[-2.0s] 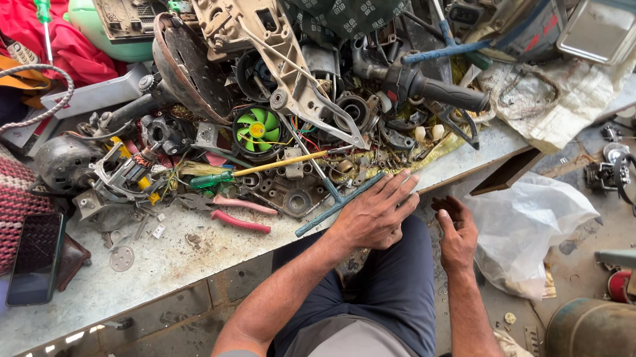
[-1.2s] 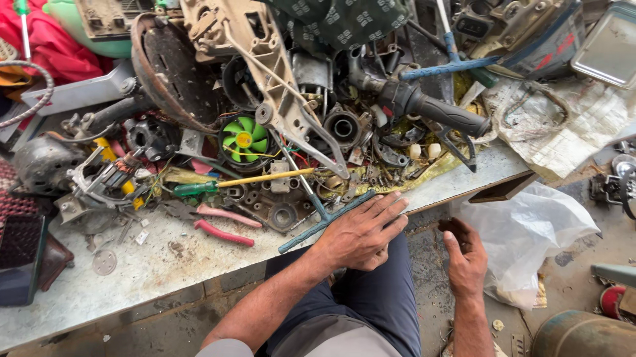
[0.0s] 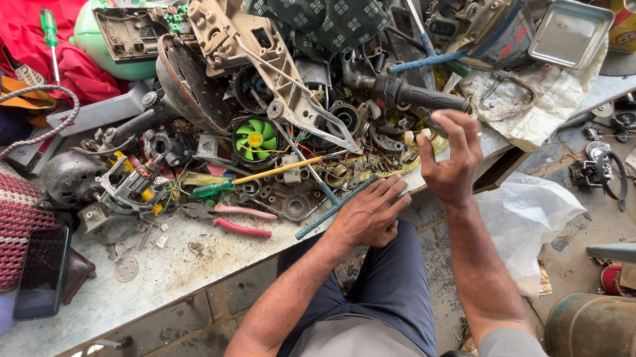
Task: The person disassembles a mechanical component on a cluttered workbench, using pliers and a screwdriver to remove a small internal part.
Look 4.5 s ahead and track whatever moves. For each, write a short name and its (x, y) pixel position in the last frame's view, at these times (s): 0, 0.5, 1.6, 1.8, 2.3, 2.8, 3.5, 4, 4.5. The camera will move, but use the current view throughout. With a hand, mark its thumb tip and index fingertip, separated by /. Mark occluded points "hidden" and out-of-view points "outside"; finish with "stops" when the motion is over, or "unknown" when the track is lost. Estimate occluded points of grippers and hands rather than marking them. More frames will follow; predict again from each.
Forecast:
motorcycle handlebar with black grip and switch housing: (388, 91) (388, 91) (405, 94) (418, 96) (462, 68) (607, 67) (541, 194) (294, 250) (216, 261)
left hand: (389, 222)/(405, 195) (387, 226)/(401, 198) (389, 220)/(404, 195) (389, 220)/(404, 194) (389, 218)/(404, 193) (386, 217)/(402, 194) (399, 233)/(408, 212) (298, 313)/(265, 247) (244, 274)/(192, 255)
right hand: (419, 133)/(434, 115) (426, 123)/(447, 96) (438, 104)/(444, 94) (446, 112)/(460, 92) (476, 102)/(482, 92) (581, 116)/(562, 113) (526, 242)/(503, 210) (294, 293)/(289, 271) (229, 318)/(229, 295)

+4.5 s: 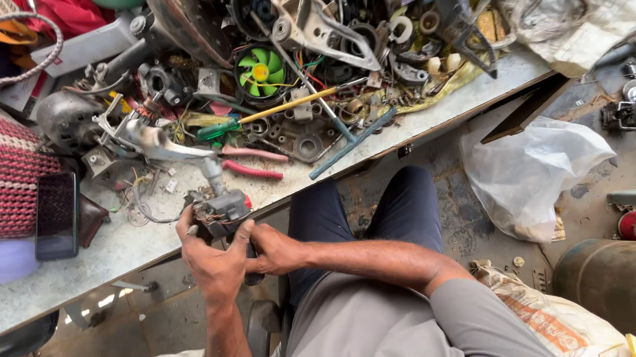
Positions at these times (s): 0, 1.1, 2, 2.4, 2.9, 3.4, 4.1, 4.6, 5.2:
left hand: (251, 221)/(194, 204) (246, 227)/(207, 189) (248, 222)/(204, 185) (250, 230)/(204, 192) (243, 221)/(194, 176) (251, 223)/(196, 193) (253, 230)/(190, 219) (256, 228)/(178, 231) (230, 230)/(211, 213)
right hand: (239, 267)/(238, 246) (438, 223)/(460, 200) (593, 318)/(633, 300) (632, 282)/outside (532, 250)/(554, 232) (398, 191)/(403, 176) (338, 196)/(341, 189) (316, 235)/(315, 225) (307, 166)/(299, 155)

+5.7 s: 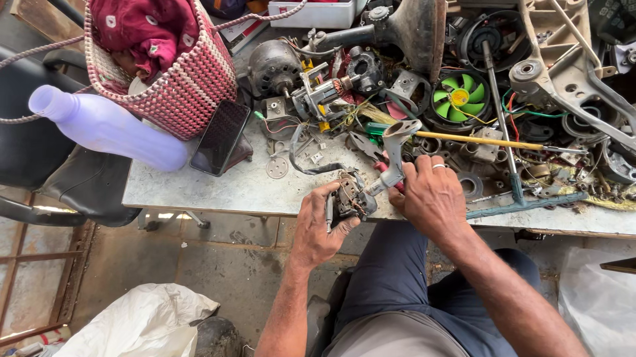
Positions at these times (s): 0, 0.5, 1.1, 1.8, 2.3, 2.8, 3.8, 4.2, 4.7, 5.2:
motorcycle handlebar with black grip and switch housing: (353, 198) (352, 197) (360, 200) (360, 200) (356, 207) (368, 205) (371, 205) stops
pliers with pink-red handles: (388, 167) (457, 171) (423, 266) (415, 251) (416, 257) (426, 258) (463, 230) (446, 238) (437, 222) (452, 233)
left hand: (359, 220)/(336, 185) (359, 223)/(338, 181) (366, 227)/(347, 182) (361, 226)/(354, 188) (378, 239)/(350, 190) (377, 233)/(357, 190) (381, 235)/(358, 186) (382, 234)/(358, 185) stops
right hand: (391, 189)/(410, 173) (479, 187)/(474, 193) (421, 311)/(410, 292) (417, 281)/(417, 272) (421, 278)/(415, 276) (427, 283)/(432, 287) (476, 254)/(475, 217) (448, 256)/(446, 221) (468, 233)/(447, 188) (460, 243)/(477, 213)

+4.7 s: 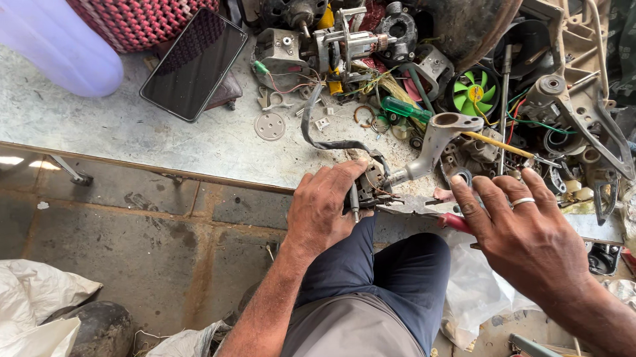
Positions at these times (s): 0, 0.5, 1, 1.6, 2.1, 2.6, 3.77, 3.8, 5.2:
motorcycle handlebar with black grip and switch housing: (369, 185) (370, 186) (370, 184) (368, 185) (376, 184) (378, 189) (377, 189) (377, 189) (377, 196)
pliers with pink-red handles: (441, 209) (436, 219) (430, 232) (399, 273) (407, 262) (436, 249) (450, 228) (451, 228) (445, 222)
left hand: (372, 216)/(364, 160) (376, 216)/(364, 162) (374, 216)/(364, 159) (379, 218)/(356, 159) (371, 213)/(368, 168) (359, 207)/(371, 169) (361, 207)/(373, 170) (362, 206)/(373, 170) (411, 237)/(405, 193)
right hand: (468, 222)/(461, 178) (447, 229)/(457, 202) (437, 249)/(438, 221) (408, 306)/(393, 294) (412, 304)/(394, 264) (441, 287)/(437, 270) (464, 252)/(470, 224) (463, 251)/(470, 217) (452, 225)/(499, 210)

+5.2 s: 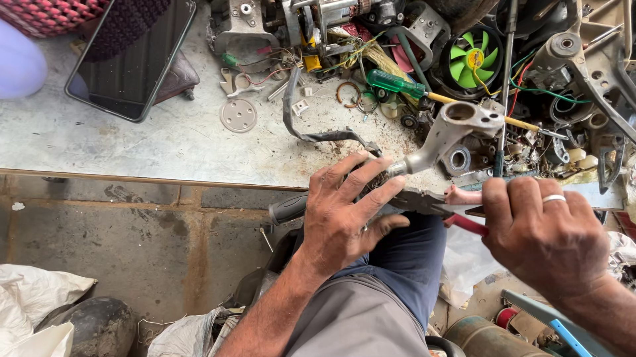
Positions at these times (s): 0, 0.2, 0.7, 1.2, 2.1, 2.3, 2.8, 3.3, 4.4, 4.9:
motorcycle handlebar with black grip and switch housing: (370, 184) (369, 188) (363, 171) (367, 166) (355, 167) (335, 170) (373, 182) (365, 173) (368, 169) (371, 176)
pliers with pink-red handles: (447, 208) (447, 215) (444, 198) (413, 210) (380, 229) (374, 234) (367, 234) (394, 214) (426, 189) (416, 224)
left hand: (409, 229)/(402, 180) (404, 222)/(403, 185) (436, 275)/(410, 270) (408, 208)/(413, 179) (403, 196)/(384, 211) (385, 225)/(388, 221) (391, 217)/(380, 168) (369, 163)/(362, 158) (372, 152)/(362, 146) (371, 172)/(373, 161)
right hand: (456, 211)/(510, 193) (480, 206)/(506, 200) (466, 200)/(499, 194) (416, 215)/(444, 211) (417, 266)/(367, 262) (387, 276)/(366, 264) (372, 271)/(372, 257) (422, 238)/(429, 223) (460, 202)/(470, 154) (445, 251)/(425, 217)

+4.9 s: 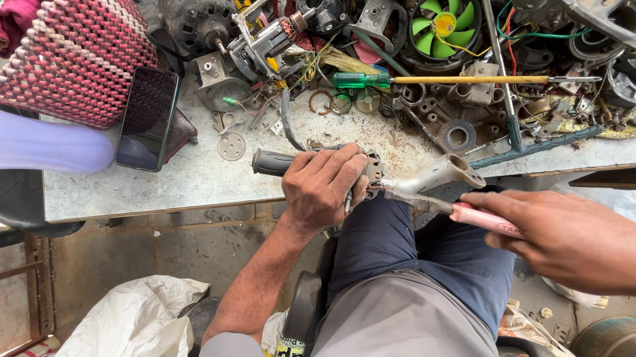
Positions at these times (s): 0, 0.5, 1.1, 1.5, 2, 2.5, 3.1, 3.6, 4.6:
pliers with pink-red handles: (452, 210) (454, 222) (445, 219) (444, 217) (449, 192) (434, 157) (475, 214) (435, 214) (421, 220)
left hand: (364, 170)/(363, 158) (364, 189)/(362, 174) (364, 200)/(364, 180) (368, 204)/(363, 172) (359, 170)/(350, 154) (351, 152)/(347, 144) (372, 157)/(354, 155) (370, 154)/(350, 156) (374, 153)/(352, 148)
right hand: (488, 237)/(467, 200) (482, 254)/(451, 221) (475, 250)/(453, 222) (481, 257)/(488, 236) (472, 215)/(507, 167) (456, 165)/(483, 109) (530, 235)/(494, 211) (468, 235)/(441, 212) (424, 252)/(421, 224)

